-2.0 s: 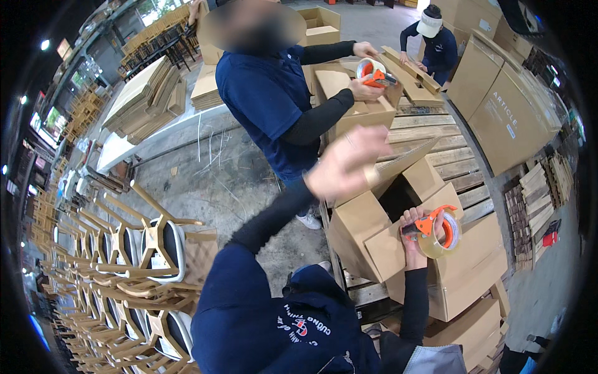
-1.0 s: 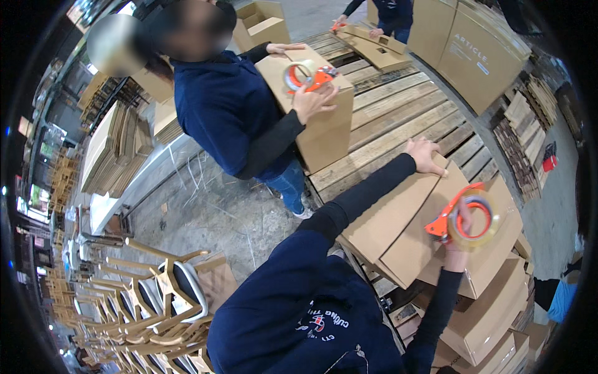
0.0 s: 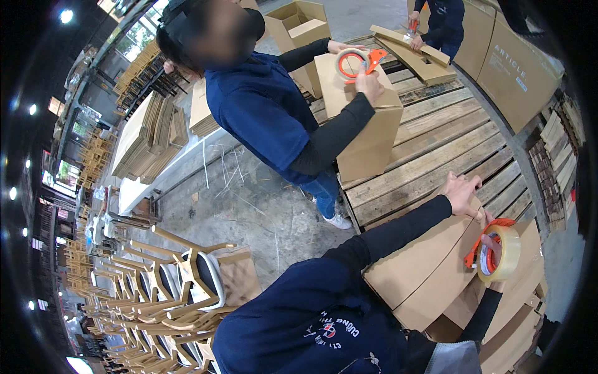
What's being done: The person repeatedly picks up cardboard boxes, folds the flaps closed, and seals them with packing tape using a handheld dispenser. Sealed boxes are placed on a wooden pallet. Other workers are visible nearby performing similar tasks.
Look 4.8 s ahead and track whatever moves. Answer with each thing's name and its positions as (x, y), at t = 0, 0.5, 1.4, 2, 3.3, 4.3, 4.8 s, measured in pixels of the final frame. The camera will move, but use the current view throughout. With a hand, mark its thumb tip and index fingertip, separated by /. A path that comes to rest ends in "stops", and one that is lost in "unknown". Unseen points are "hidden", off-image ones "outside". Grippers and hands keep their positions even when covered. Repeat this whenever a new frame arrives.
orange tape dispenser with clear tape: (495, 251) (497, 255) (504, 245) (503, 248) (503, 255) (511, 246) (509, 250)
brown cardboard box: (425, 266) (427, 269) (428, 278) (434, 266) (436, 263) (433, 253) (432, 266)
left hand: (480, 220)/(474, 196) (476, 225)/(473, 201) (476, 233)/(473, 209) (449, 182)/(443, 158) (238, 107)/(206, 104) (480, 206)/(479, 187) (474, 231)/(474, 207)
right hand: (481, 240)/(491, 215) (481, 243)/(489, 215) (493, 229)/(496, 223) (498, 240)/(507, 234) (496, 238)/(500, 232) (513, 232)/(510, 218) (500, 241)/(503, 240)

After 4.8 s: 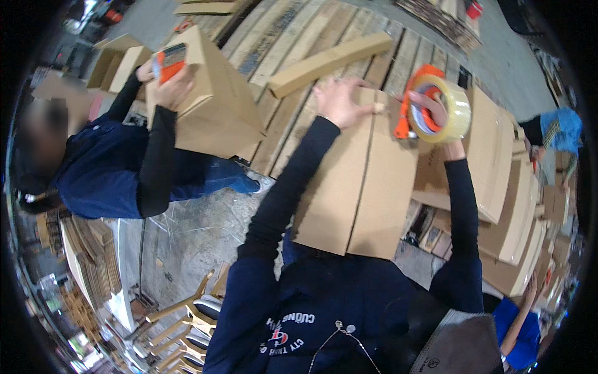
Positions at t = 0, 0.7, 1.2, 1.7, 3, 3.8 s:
orange tape dispenser with clear tape: (434, 107) (443, 71) (396, 68) (443, 228) (368, 251) (380, 259)
brown cardboard box: (360, 178) (363, 184) (368, 182) (367, 186) (388, 169) (418, 138)
left hand: (378, 113)/(362, 89) (388, 120)/(371, 98) (390, 120)/(367, 79) (391, 125)/(376, 90) (430, 135)/(441, 109) (437, 136)/(449, 124)
right hand: (416, 104)/(419, 100) (417, 76)/(423, 49) (392, 64)/(386, 69) (434, 143)/(432, 125) (362, 219)/(380, 215) (370, 234)/(389, 228)

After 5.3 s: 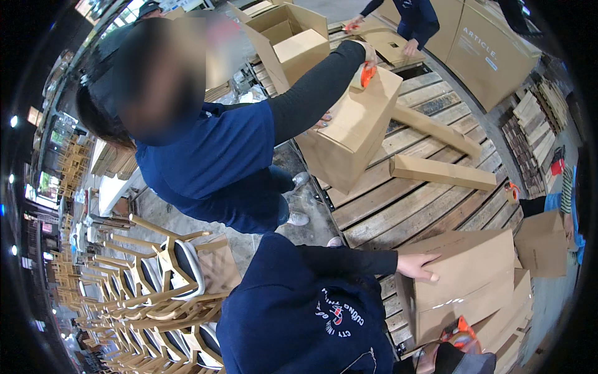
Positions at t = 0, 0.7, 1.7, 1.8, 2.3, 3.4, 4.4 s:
orange tape dispenser with clear tape: (455, 340) (481, 262) (451, 221) (456, 240) (436, 225) (413, 259) (389, 276)
brown cardboard box: (458, 280) (453, 247) (446, 253) (445, 259) (465, 274) stops
brown cardboard box: (350, 126) (350, 126) (350, 126) (350, 126) (395, 131) (384, 193) (398, 192)
left hand: (435, 284)/(441, 251) (360, 281)/(420, 334) (315, 247)/(402, 298) (287, 237)/(372, 287) (375, 102)/(362, 97) (338, 153)/(350, 163) (396, 216)/(390, 211)
right hand: (468, 323)/(471, 324) (393, 356)/(401, 354) (369, 316)/(380, 327) (419, 311)/(418, 321) (422, 213)/(421, 219) (412, 244)/(413, 244) (376, 257)/(391, 260)

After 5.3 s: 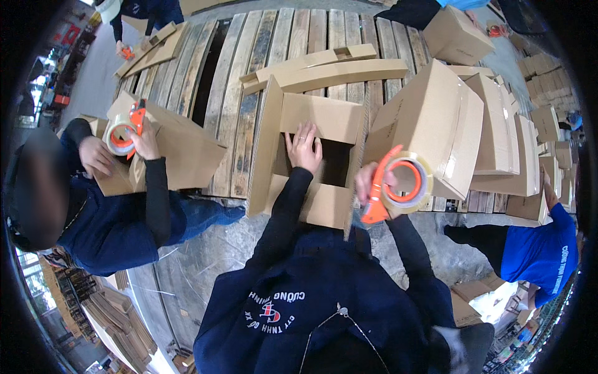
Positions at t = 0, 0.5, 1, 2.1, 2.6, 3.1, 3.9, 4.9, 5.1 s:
orange tape dispenser with clear tape: (398, 183) (361, 168) (377, 166) (349, 80) (320, 72) (330, 187) (313, 200) (312, 215) (305, 212)
brown cardboard box: (310, 157) (310, 154) (321, 160) (311, 164) (311, 164) (313, 160) (314, 148) (319, 124) (314, 120)
left hand: (313, 143)/(311, 129) (283, 181)/(292, 151) (340, 144)/(323, 116) (316, 124)/(298, 101) (320, 127)/(292, 99) (318, 127)/(297, 97) (343, 141)/(351, 117) (333, 128)/(347, 107) (313, 180)/(332, 149)
right hand: (386, 186)/(369, 191) (344, 157)/(338, 171) (373, 151)/(355, 174) (330, 77)/(332, 67) (313, 70)/(310, 71) (318, 168)/(323, 157) (309, 186)/(311, 174) (308, 205)/(308, 192) (308, 201)/(306, 192)

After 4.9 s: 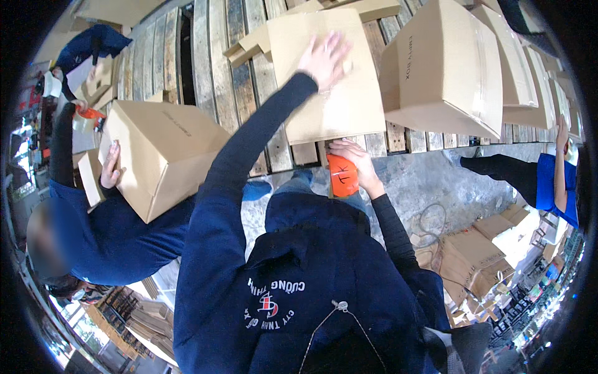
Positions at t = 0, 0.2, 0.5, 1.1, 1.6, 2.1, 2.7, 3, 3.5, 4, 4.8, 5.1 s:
orange tape dispenser with clear tape: (343, 177) (335, 175) (357, 173) (338, 165) (348, 166) (360, 154) (394, 89) (381, 54) (377, 49) (360, 54) (364, 55) (368, 55)
brown cardboard box: (327, 77) (326, 75) (327, 77) (331, 60) (312, 81) (283, 123) (322, 102) (329, 88) (323, 77) (302, 81) (290, 70) (299, 69)
left hand: (344, 78)/(353, 53) (336, 139)/(349, 101) (334, 139)/(349, 100) (332, 7)/(315, 13) (354, 96)/(341, 69) (339, 123)/(330, 87) (355, 87)/(340, 59) (349, 110)/(317, 98) (291, 182)/(296, 184) (294, 188)/(297, 190) (287, 168)/(279, 166) (244, 188)/(242, 186)
right hand: (337, 167)/(333, 153) (335, 163)/(331, 153) (356, 165)/(353, 151) (350, 152)/(351, 148) (355, 151)/(347, 128) (358, 138)/(357, 132) (386, 80)/(383, 82) (364, 43)/(364, 50) (373, 40)/(367, 49) (342, 43)/(339, 52) (356, 36)/(345, 49) (358, 37)/(348, 49)

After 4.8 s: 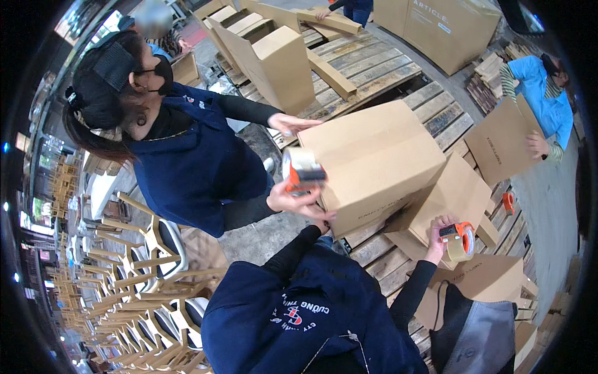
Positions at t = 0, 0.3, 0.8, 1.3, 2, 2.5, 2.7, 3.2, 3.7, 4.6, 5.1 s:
orange tape dispenser with clear tape: (458, 240) (459, 243) (457, 217) (432, 187) (433, 189) (432, 169) (419, 158) (370, 133) (383, 137) (390, 131) (413, 114)
brown cardboard box: (448, 201) (449, 206) (469, 170) (469, 170) hidden hidden hidden hidden hidden hidden hidden
brown cardboard box: (372, 166) (372, 166) (383, 171) (406, 183) (410, 183) (403, 205) (394, 210) stops
brown cardboard box: (276, 65) (276, 65) (276, 65) (276, 65) (315, 127) (356, 149) (349, 153) (346, 154) (347, 154) (351, 169) (359, 174)
left hand: (330, 223)/(328, 215) (307, 193)/(304, 189) (346, 185)/(320, 165) (371, 258)/(385, 252) (347, 166)/(343, 160) (376, 131)/(379, 114) (377, 134)/(382, 118) (359, 119)/(370, 114) (274, 103)/(268, 74) (366, 119)/(352, 91) (374, 126)/(364, 104)
right hand: (468, 228)/(456, 225) (467, 229)/(457, 228) (460, 200)/(444, 200) (436, 175)/(425, 183) (437, 174)/(424, 182) (417, 151)/(414, 159) (406, 146)/(410, 151) (350, 137)/(356, 128) (364, 139)/(370, 124) (374, 120)/(376, 124) (395, 98)/(393, 100)

